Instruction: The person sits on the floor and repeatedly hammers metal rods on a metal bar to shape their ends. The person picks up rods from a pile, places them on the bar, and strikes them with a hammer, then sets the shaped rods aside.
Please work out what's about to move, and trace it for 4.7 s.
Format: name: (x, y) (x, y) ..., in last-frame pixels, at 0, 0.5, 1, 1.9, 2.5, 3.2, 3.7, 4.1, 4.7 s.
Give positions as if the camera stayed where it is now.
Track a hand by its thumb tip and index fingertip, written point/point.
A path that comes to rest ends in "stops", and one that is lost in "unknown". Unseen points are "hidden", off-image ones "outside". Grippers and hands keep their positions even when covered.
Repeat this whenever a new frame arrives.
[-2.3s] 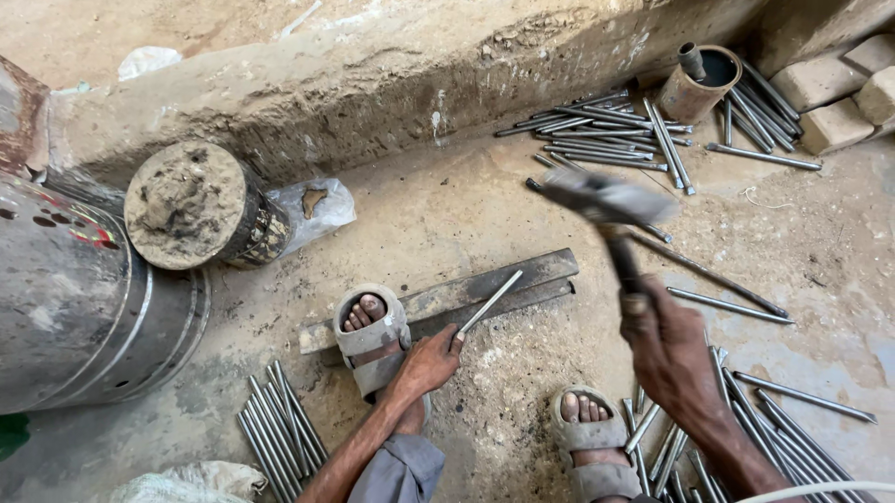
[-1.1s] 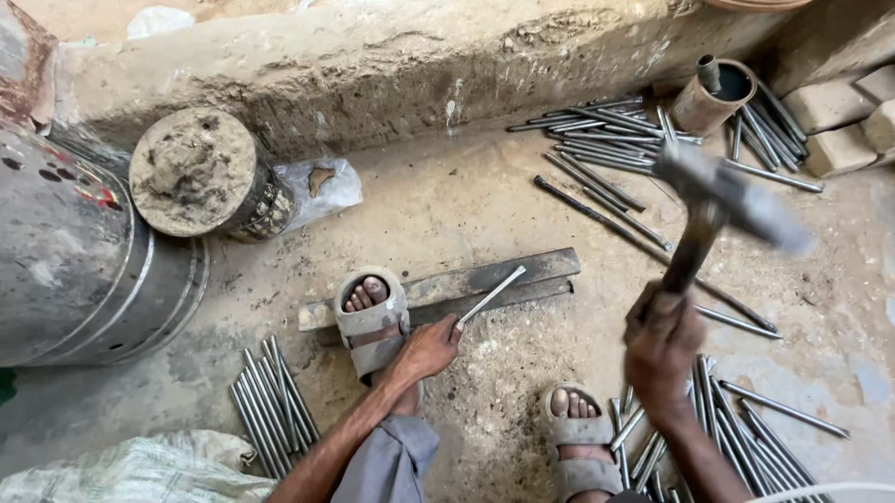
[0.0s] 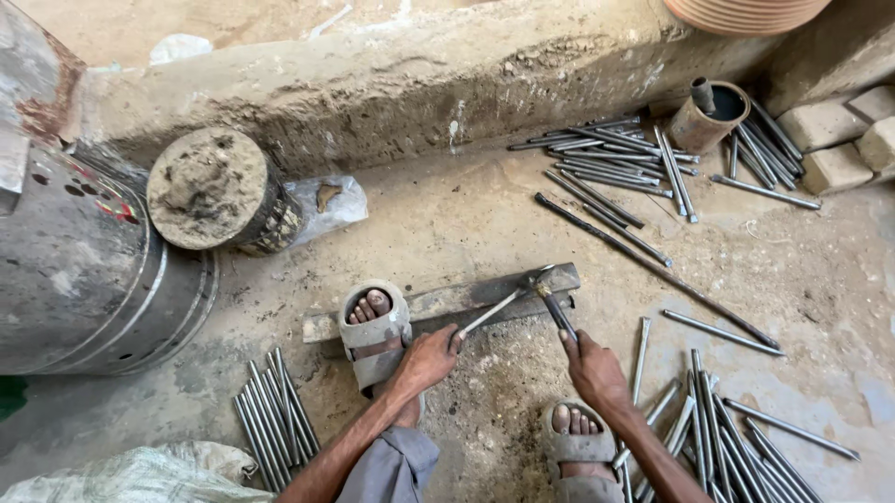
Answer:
hammer: (554, 307) (590, 308) (593, 312) (621, 257) (584, 298) (571, 305) (569, 306) (555, 299) (562, 295)
short steel rod: (489, 313) (495, 313) (493, 313) (489, 308) (492, 315) (476, 337) (484, 306) (489, 301) (492, 298)
left hand: (462, 334)/(457, 325) (464, 339)/(461, 332) (466, 343)/(462, 338) (465, 337)/(463, 338) (469, 339)/(471, 338) (465, 340)/(457, 340) (466, 327)/(459, 328) (470, 326)/(465, 330) (472, 321)/(466, 326)
right hand: (563, 333)/(571, 337) (592, 337)/(596, 318) (591, 336)/(592, 336) (612, 311)/(604, 318) (590, 326)/(598, 335) (578, 335)/(585, 337) (579, 339)/(581, 348) (571, 333)/(570, 338) (579, 323)/(584, 328)

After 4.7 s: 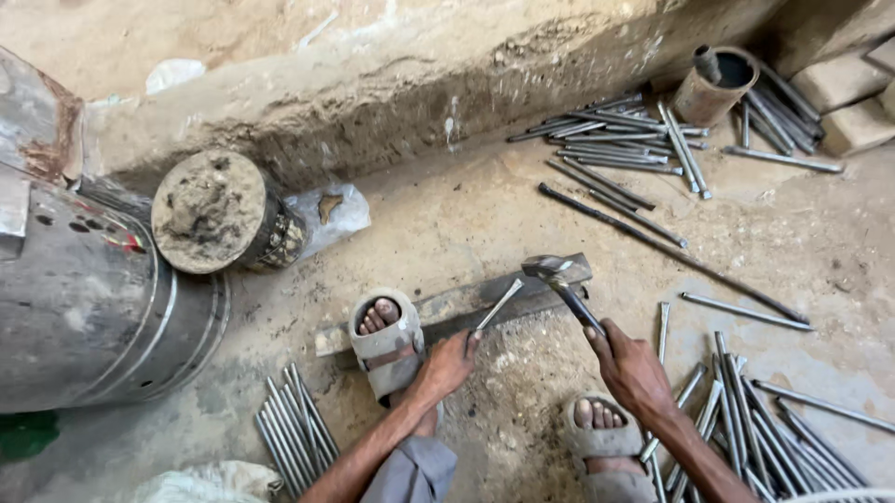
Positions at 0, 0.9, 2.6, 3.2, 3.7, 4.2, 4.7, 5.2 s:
hammer: (571, 299) (546, 298) hidden (655, 318) (645, 332) (579, 316) (695, 266) (663, 235)
short steel rod: hidden hidden hidden (308, 368) (500, 320) (497, 317) stops
left hand: (477, 333)/(471, 337) (476, 337)/(468, 325) (306, 435)/(264, 444) (313, 423)/(312, 412) (465, 359)/(460, 346) (459, 356)/(455, 344) (463, 351)/(459, 343) (465, 348)/(462, 334)
right hand: (592, 329)/(598, 333) (569, 329)/(573, 340) (619, 347)/(612, 366) (662, 361)/(649, 380) (658, 383)/(644, 405) (594, 353)/(599, 361) (687, 333)/(659, 342) (667, 295)/(647, 314)

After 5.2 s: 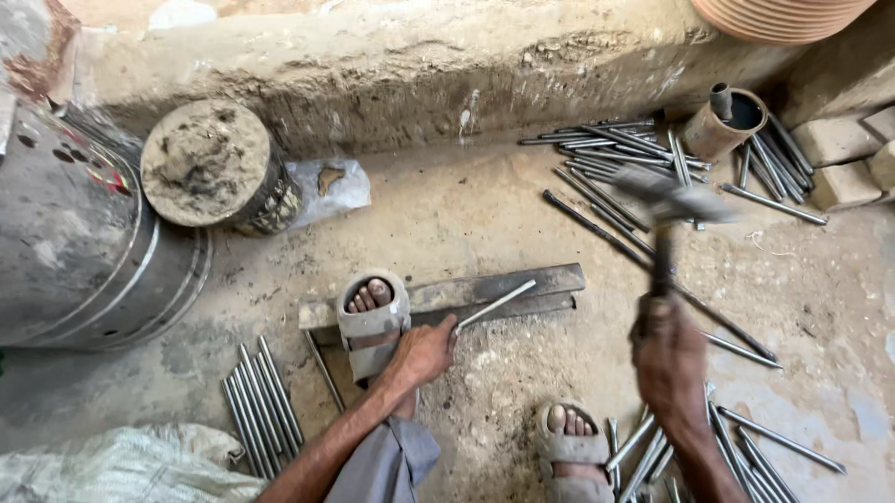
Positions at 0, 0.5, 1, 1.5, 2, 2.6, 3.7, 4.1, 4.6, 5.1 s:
hammer: (663, 249) (596, 274) (585, 296) (578, 315) (567, 310) (572, 315) (571, 306) (604, 288) (583, 308) (567, 314)
short steel rod: (494, 305) (496, 301) (495, 300) (499, 307) (494, 303) (493, 306) (489, 304) (489, 305) (499, 306) (466, 321)
left hand: (454, 334)/(451, 320) (456, 336)/(454, 318) (461, 330)/(457, 310) (461, 329)/(449, 310) (461, 322)/(457, 312) (457, 323)/(455, 314) (458, 331)/(458, 316) (457, 330)/(454, 320) (458, 334)/(458, 333) (442, 338)/(439, 336)
right hand: (659, 304)/(636, 320) (609, 317)/(607, 334) (599, 331)/(601, 329) (590, 348)/(594, 357) (580, 340)/(588, 340) (584, 341)/(589, 342) (576, 332)/(586, 340) (594, 328)/(595, 334) (592, 339)/(598, 350) (574, 348)/(579, 350)

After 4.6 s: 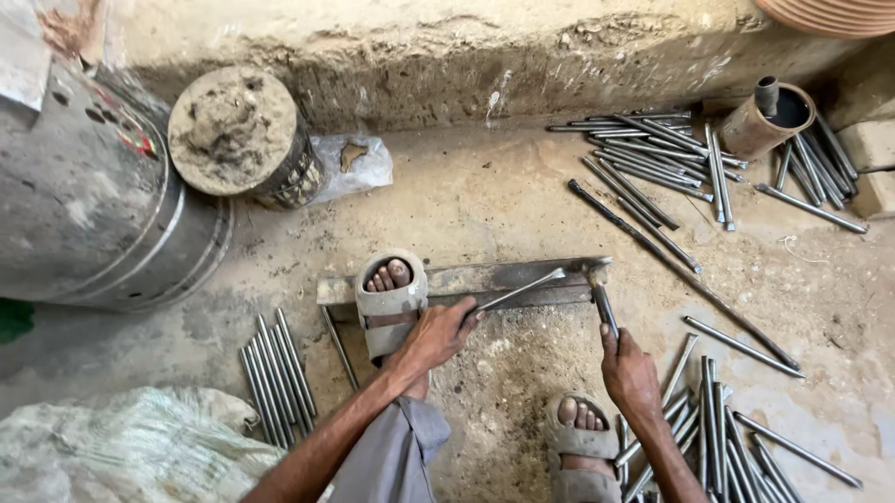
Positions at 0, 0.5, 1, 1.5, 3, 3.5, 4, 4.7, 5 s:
hammer: (601, 300) (584, 305) (584, 309) (571, 303) (574, 286) (567, 305) (578, 306) stops
short steel rod: (516, 292) (482, 305) (506, 307) (499, 295) (496, 295) (493, 296) (496, 311) (491, 302) (495, 297)
left hand: (472, 318)/(473, 316) (458, 320)/(454, 318) (463, 325)/(460, 325) (466, 317)/(458, 309) (466, 325)/(462, 315) (464, 328)/(461, 322) (465, 335)/(469, 314) (460, 322)/(459, 324) (463, 325)/(458, 302)
right hand: (609, 331)/(614, 344) (590, 340)/(594, 342) (586, 344)/(594, 344) (583, 342)/(587, 346) (587, 307)/(592, 316) (576, 336)/(582, 354) (585, 336)/(593, 342) (576, 344)/(581, 346) (579, 343)/(582, 346)

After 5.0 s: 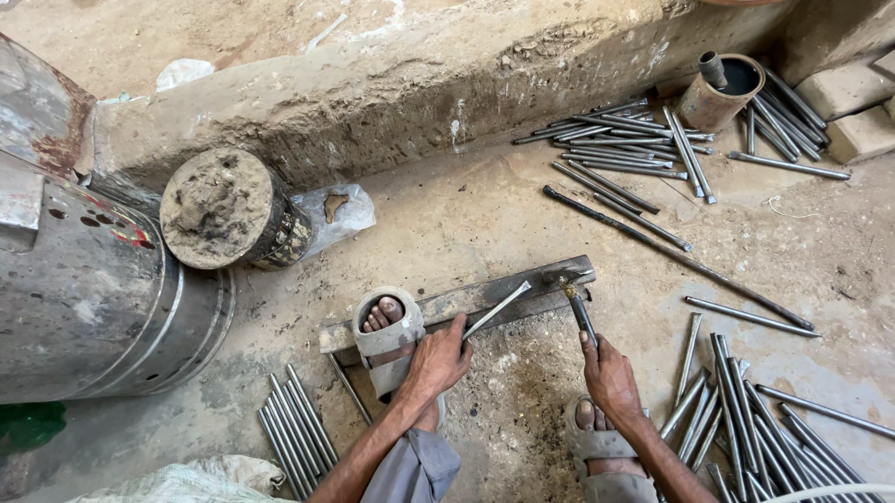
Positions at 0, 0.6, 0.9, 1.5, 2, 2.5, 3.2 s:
hammer: (578, 309) (576, 300) (555, 316) (562, 307) (566, 308) (578, 312) (608, 281)
right hand: (587, 339)/(593, 341) (597, 343)/(593, 349) (578, 342)/(577, 344) (585, 335)/(587, 345) (585, 342)/(583, 351) (600, 348)/(599, 358) (608, 325)/(598, 326)

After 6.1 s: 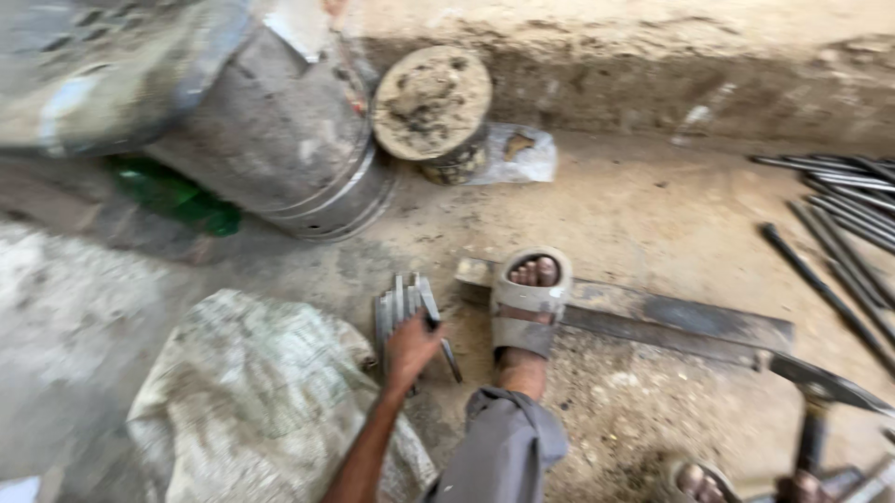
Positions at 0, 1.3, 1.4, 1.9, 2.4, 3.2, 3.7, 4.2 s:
hammer: (815, 419) (767, 421) (765, 411) (781, 359) (751, 361) (835, 310) (759, 347) (756, 359)
short steel rod: (443, 344) (652, 338) (651, 328) (646, 326) (651, 323) (650, 321) (640, 310) (645, 320)
left hand: (448, 322)/(428, 311) (620, 342)/(611, 347) (620, 338)/(610, 342) (618, 334)/(606, 346) (623, 331)/(609, 339) (623, 333)/(617, 332) (626, 323)/(617, 322) (619, 332)/(613, 328)
right hand: (801, 453)/(779, 465) (768, 475)/(741, 482) (769, 459)/(749, 476) (782, 416)/(760, 425) (759, 383)/(754, 381) (837, 389)/(827, 391) (763, 403)/(765, 408) (757, 408)/(749, 415)

